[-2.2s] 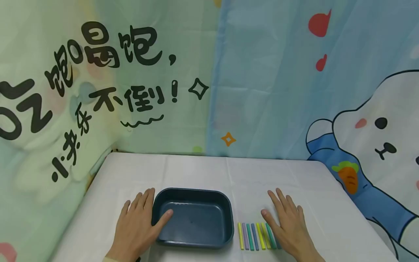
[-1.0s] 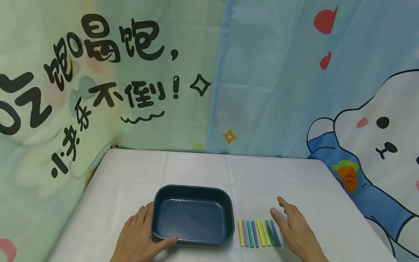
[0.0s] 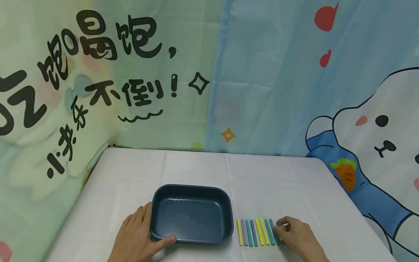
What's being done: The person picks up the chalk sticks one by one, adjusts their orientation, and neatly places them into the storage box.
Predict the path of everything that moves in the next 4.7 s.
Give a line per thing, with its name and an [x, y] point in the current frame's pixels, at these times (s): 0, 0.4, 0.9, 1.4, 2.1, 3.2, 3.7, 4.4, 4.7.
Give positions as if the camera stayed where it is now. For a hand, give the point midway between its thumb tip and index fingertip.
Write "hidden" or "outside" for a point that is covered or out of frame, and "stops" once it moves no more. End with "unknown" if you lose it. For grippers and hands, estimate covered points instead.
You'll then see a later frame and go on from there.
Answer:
blue chalk stick: [274, 231] [274, 231] [274, 231] [274, 225] [262, 216] [234, 210] [222, 209] [201, 207] [190, 207]
right hand: [286, 222] [283, 223] [283, 223] [283, 218] [273, 208] [246, 199] [235, 198] [216, 197] [206, 197]

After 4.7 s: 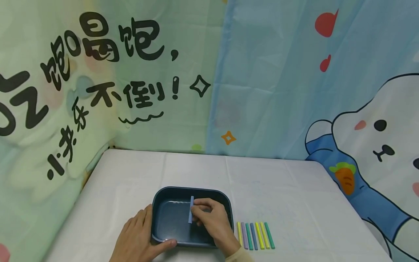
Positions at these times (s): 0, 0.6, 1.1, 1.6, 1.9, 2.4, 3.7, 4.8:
blue chalk stick: [191, 210] [179, 209] [174, 210] [171, 216] [169, 218] stops
right hand: [206, 199] [195, 200] [191, 202] [188, 209] [187, 210] [188, 210] [268, 194] [279, 214]

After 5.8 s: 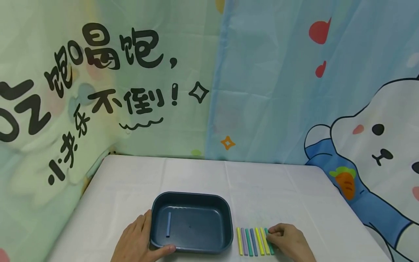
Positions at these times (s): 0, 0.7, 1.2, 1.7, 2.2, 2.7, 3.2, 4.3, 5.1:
green chalk stick: [269, 241] [269, 241] [270, 239] [263, 226] [249, 215] [225, 203] [197, 206] [179, 210] [176, 216]
right hand: [277, 229] [278, 230] [281, 228] [274, 213] [260, 203] [238, 192] [213, 194] [196, 199] [192, 206]

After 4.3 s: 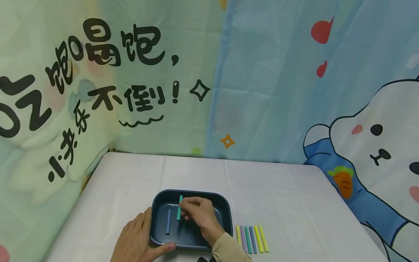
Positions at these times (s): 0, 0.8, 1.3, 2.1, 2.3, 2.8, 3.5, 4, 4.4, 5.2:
green chalk stick: [179, 208] [176, 214] [174, 217] [173, 221] [173, 221] [175, 219] [171, 224] stops
right hand: [196, 197] [192, 204] [191, 209] [191, 211] [192, 212] [191, 209] [194, 204] [206, 203] [220, 200] [239, 200]

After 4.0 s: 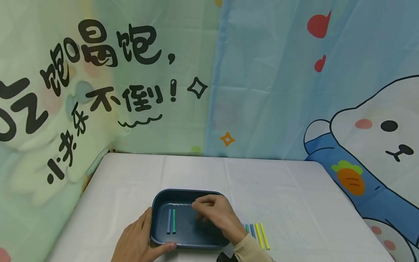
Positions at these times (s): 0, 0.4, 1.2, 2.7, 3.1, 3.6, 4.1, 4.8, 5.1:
right hand: [208, 198] [222, 195] [241, 193] [270, 208] [274, 214] [276, 220] [274, 222] stops

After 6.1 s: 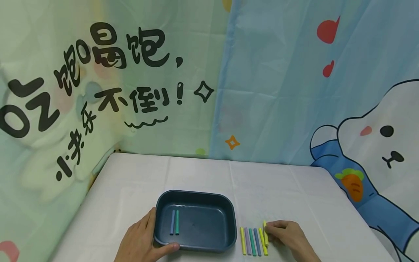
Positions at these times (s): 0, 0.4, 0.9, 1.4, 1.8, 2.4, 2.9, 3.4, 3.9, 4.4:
yellow chalk stick: [266, 234] [262, 227] [255, 222] [247, 218] [238, 213] [220, 209] [206, 209] [193, 209] [183, 211] [181, 218]
right hand: [276, 220] [273, 215] [267, 210] [258, 205] [250, 201] [233, 197] [220, 197] [208, 199] [200, 202] [197, 209]

